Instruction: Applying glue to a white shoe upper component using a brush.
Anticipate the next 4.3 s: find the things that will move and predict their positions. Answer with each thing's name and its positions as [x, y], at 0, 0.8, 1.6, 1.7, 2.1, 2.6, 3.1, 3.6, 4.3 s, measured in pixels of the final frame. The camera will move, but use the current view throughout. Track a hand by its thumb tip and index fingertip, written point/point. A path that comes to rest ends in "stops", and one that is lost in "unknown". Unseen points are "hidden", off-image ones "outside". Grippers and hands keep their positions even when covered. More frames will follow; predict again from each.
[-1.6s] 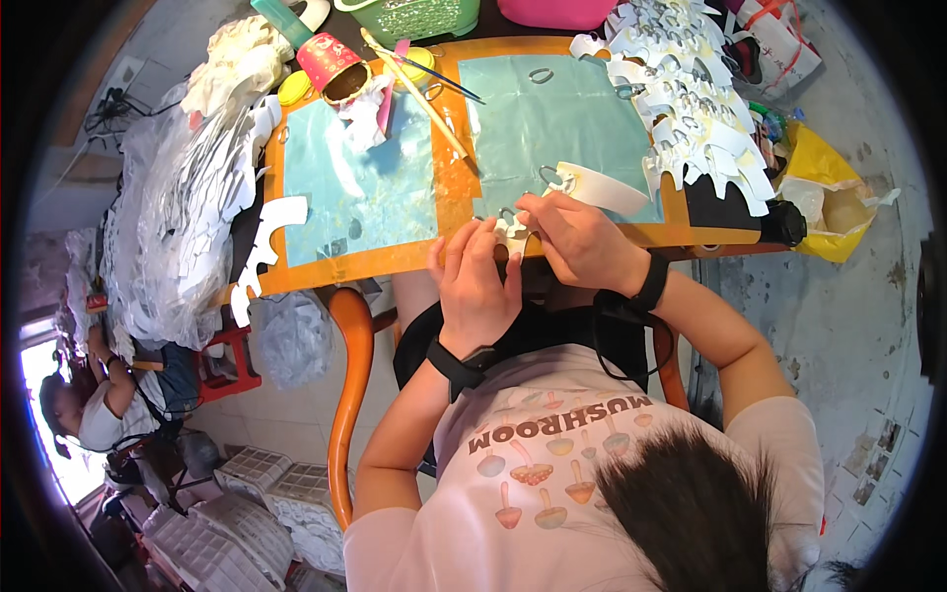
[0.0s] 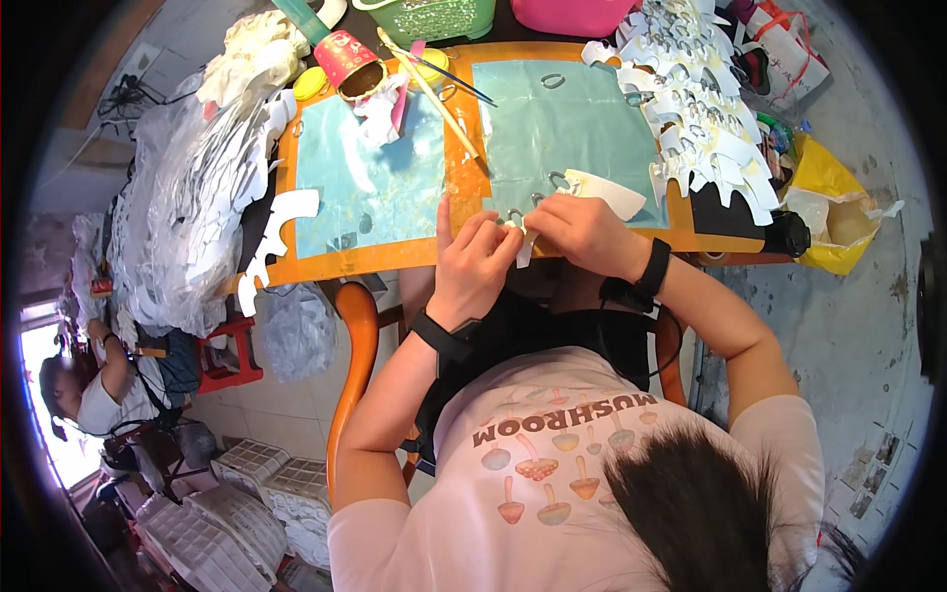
white shoe upper piece with metal rings: [565, 201] [564, 198] [559, 206] [557, 208] [490, 288] [492, 301] [504, 308] [500, 312] [502, 302]
left hand: [504, 241]/[513, 236] [501, 265]/[521, 236] [521, 258]/[529, 224] [516, 265]/[523, 230] [476, 274]/[474, 256] [470, 292]/[488, 278] [462, 282]/[497, 278] [489, 310]/[495, 284] [478, 275]/[493, 267]
right hand: [544, 237]/[538, 225] [556, 237]/[530, 229] [520, 206]/[521, 198] [517, 209]/[521, 199] [511, 265]/[521, 255] [506, 274]/[512, 287] [513, 281]/[509, 301] [523, 289]/[525, 319] [530, 287]/[521, 299]

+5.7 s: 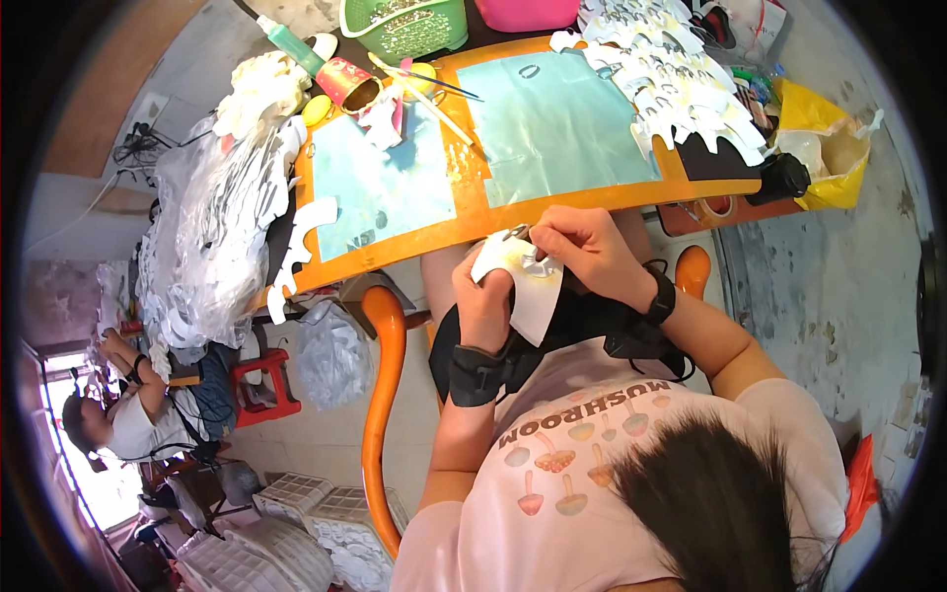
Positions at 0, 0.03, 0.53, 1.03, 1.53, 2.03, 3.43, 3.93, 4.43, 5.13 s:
white shoe upper piece with metal rings: [521, 269] [525, 270] [519, 262] [507, 259] [517, 266] [500, 248] [504, 279] [512, 256] [508, 256] [511, 269]
left hand: [509, 257]/[514, 239] [515, 260]/[516, 238] [512, 259]/[522, 246] [524, 269]/[527, 261] [504, 263]/[507, 252] [507, 268]/[513, 254] [484, 294]/[499, 258] [518, 275]/[521, 261] [511, 274]/[516, 273] [517, 279]/[519, 266]
right hand: [535, 238]/[538, 253] [535, 240]/[539, 252] [532, 224]/[536, 249] [539, 237]/[538, 269] [538, 257]/[535, 260] [538, 274]/[542, 270] [537, 273]/[538, 280] [539, 253]/[538, 272] [536, 268]/[542, 270] [544, 271]/[550, 275]

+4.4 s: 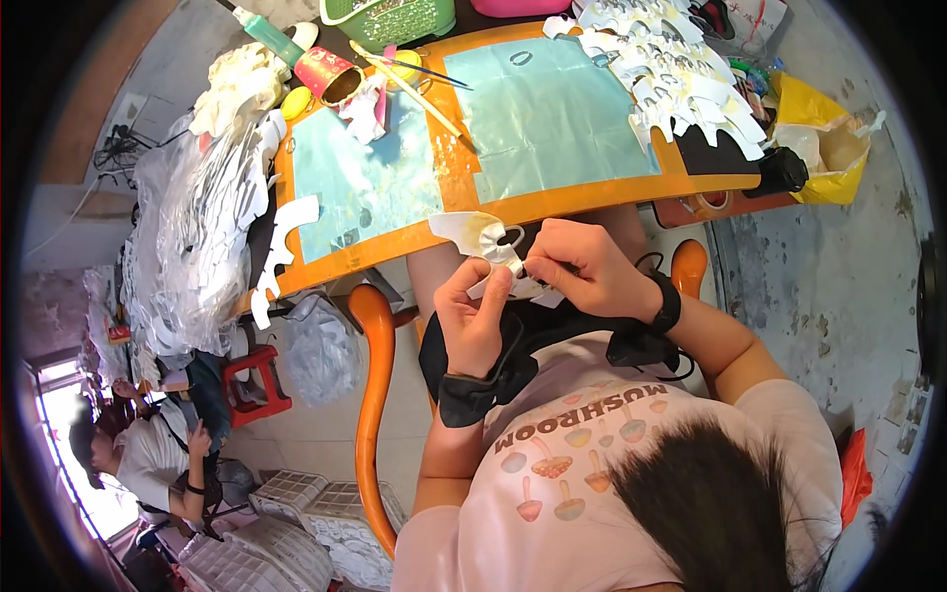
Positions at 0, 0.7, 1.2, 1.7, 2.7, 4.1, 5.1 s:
white shoe upper piece with metal rings: [500, 255] [503, 270] [503, 282] [502, 286] [509, 278] [520, 282] [506, 274]
left hand: [502, 274]/[508, 272] [510, 281]/[512, 266] [512, 287]/[511, 272] [512, 285]/[516, 278] [520, 277]/[524, 271] [506, 278]/[509, 259] [481, 273]/[459, 242]
right hand: [530, 268]/[536, 270] [539, 274]/[545, 277] [528, 281]/[545, 278] [531, 291]/[551, 281] [538, 276]/[545, 280] [542, 253]/[524, 255] [562, 246]/[534, 230]

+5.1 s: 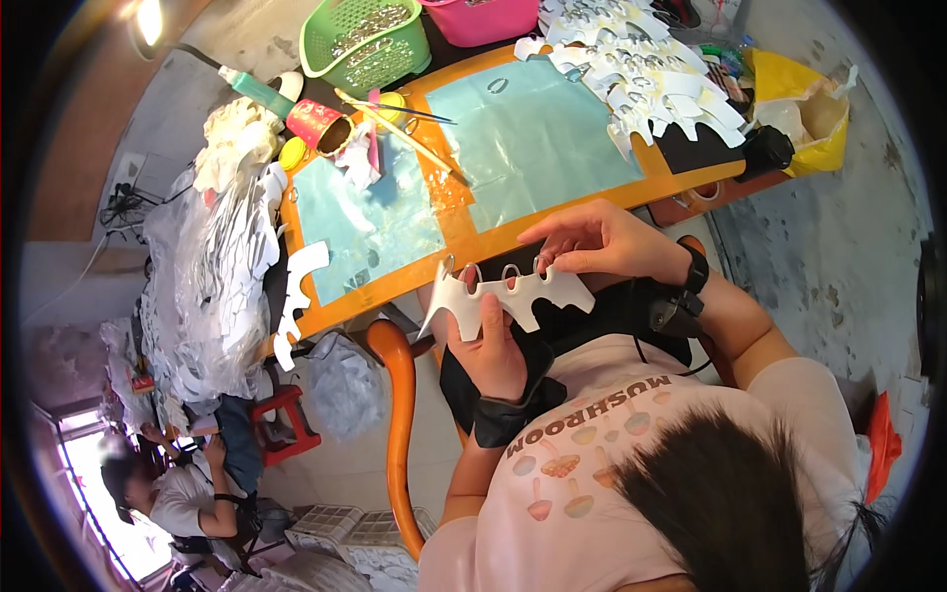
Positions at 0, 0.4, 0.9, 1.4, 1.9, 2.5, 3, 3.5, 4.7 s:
white shoe upper piece with metal rings: [511, 296] [496, 297] [487, 298] [511, 271] [638, 44] hidden hidden hidden hidden
white notched shoe upper piece: [293, 295] [293, 295] [293, 295] [293, 295] [293, 295] [285, 305] [303, 274] [332, 249] [345, 228]
long wooden glue brush: [400, 135] [400, 135] [400, 135] [400, 135] [400, 135] [400, 135] [400, 135] [394, 131] [344, 12]
left hand: [485, 299]/[463, 272] [501, 300]/[465, 277] [484, 301]/[470, 277] [494, 294]/[494, 278] [488, 294]/[489, 275] [329, 297]/[308, 292] [319, 283]/[305, 255] [416, 212]/[410, 183] [440, 113]/[399, 110]
right hand: [556, 264]/[529, 252] [546, 270]/[536, 264] [523, 272]/[519, 265] [566, 230]/[556, 224] [669, 34]/[667, 14] [487, 291]/[446, 289] [372, 216]/[312, 246] [430, 152]/[412, 146] outside

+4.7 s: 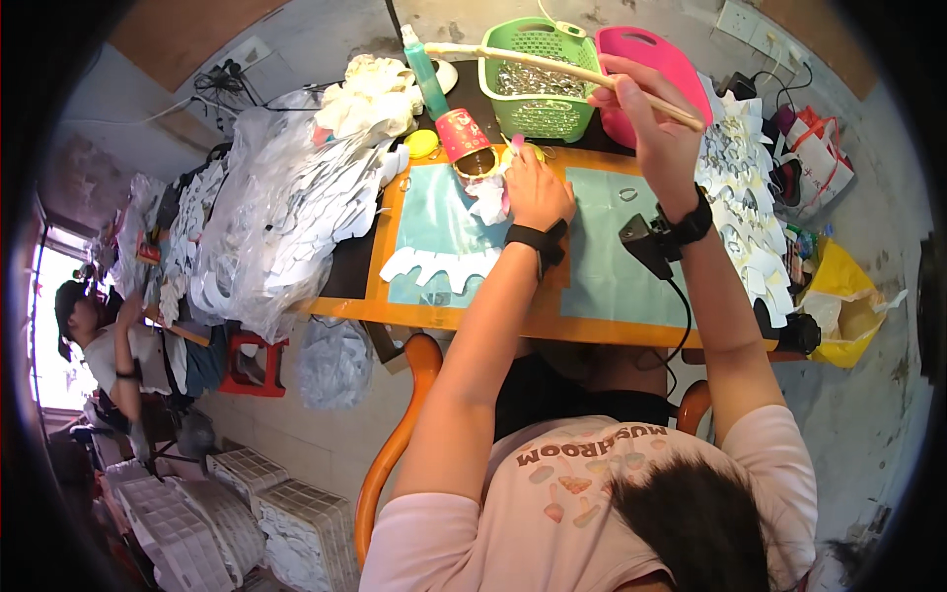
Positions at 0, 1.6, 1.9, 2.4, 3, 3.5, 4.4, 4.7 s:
long wooden glue brush: [565, 70] [505, 157] [513, 138] [508, 140] [551, 122] [515, 164] [557, 128] [555, 132]
left hand: [567, 187]/[535, 163] [496, 201]/[440, 157] [493, 206]/[439, 160] [500, 205]/[444, 161] stops
right hand: [615, 83]/[596, 70] [485, 146]/[499, 144] [493, 147]/[511, 142] [483, 148]/[507, 143] [527, 108]/[534, 114] [497, 159]/[507, 157] [549, 110]/[551, 113] [544, 114]/[546, 115]

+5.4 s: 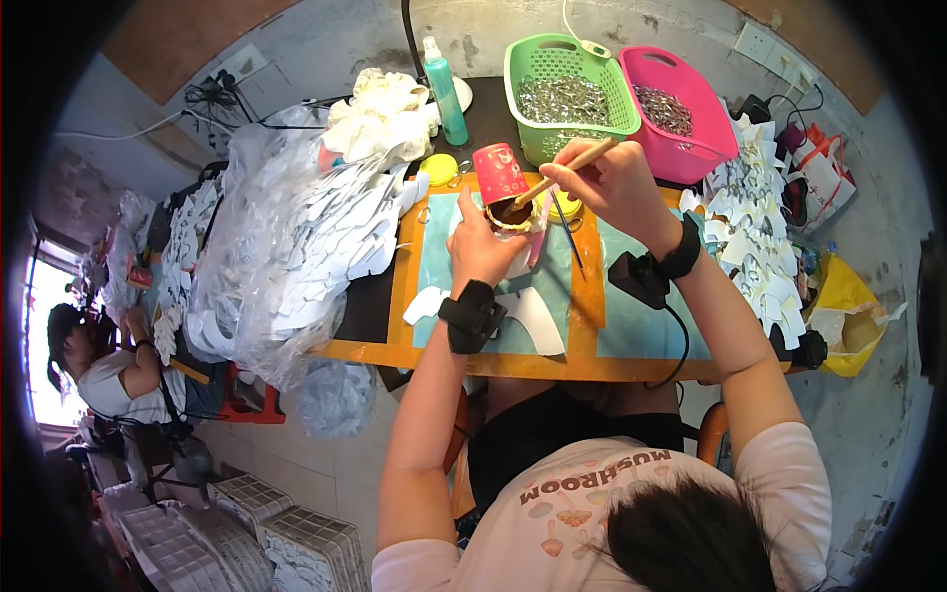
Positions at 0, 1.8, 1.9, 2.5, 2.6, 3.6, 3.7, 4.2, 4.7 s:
white notched shoe upper piece: [497, 302] [497, 302] [497, 302] [497, 302] [497, 302] [528, 322] [536, 325] [536, 325] [528, 319]
long wooden glue brush: [559, 175] [630, 195] [636, 193] [622, 131] [622, 118] [638, 301] [647, 302] [668, 308] [632, 297]
left hand: [527, 237]/[466, 189] [447, 325]/[386, 279] [442, 329]/[383, 285] [452, 337]/[401, 309] [450, 333]/[409, 307] [553, 373]/[543, 339] [553, 370]/[540, 340] [513, 347]/[504, 327] [495, 344]/[483, 323]
right hand: [550, 168]/[559, 168] [678, 166]/[672, 185] [682, 166]/[675, 184] [704, 156]/[692, 162] [706, 154]/[695, 158] [683, 291]/[673, 292] [690, 291]/[679, 294] [701, 297]/[692, 302] [677, 284]/[667, 288]

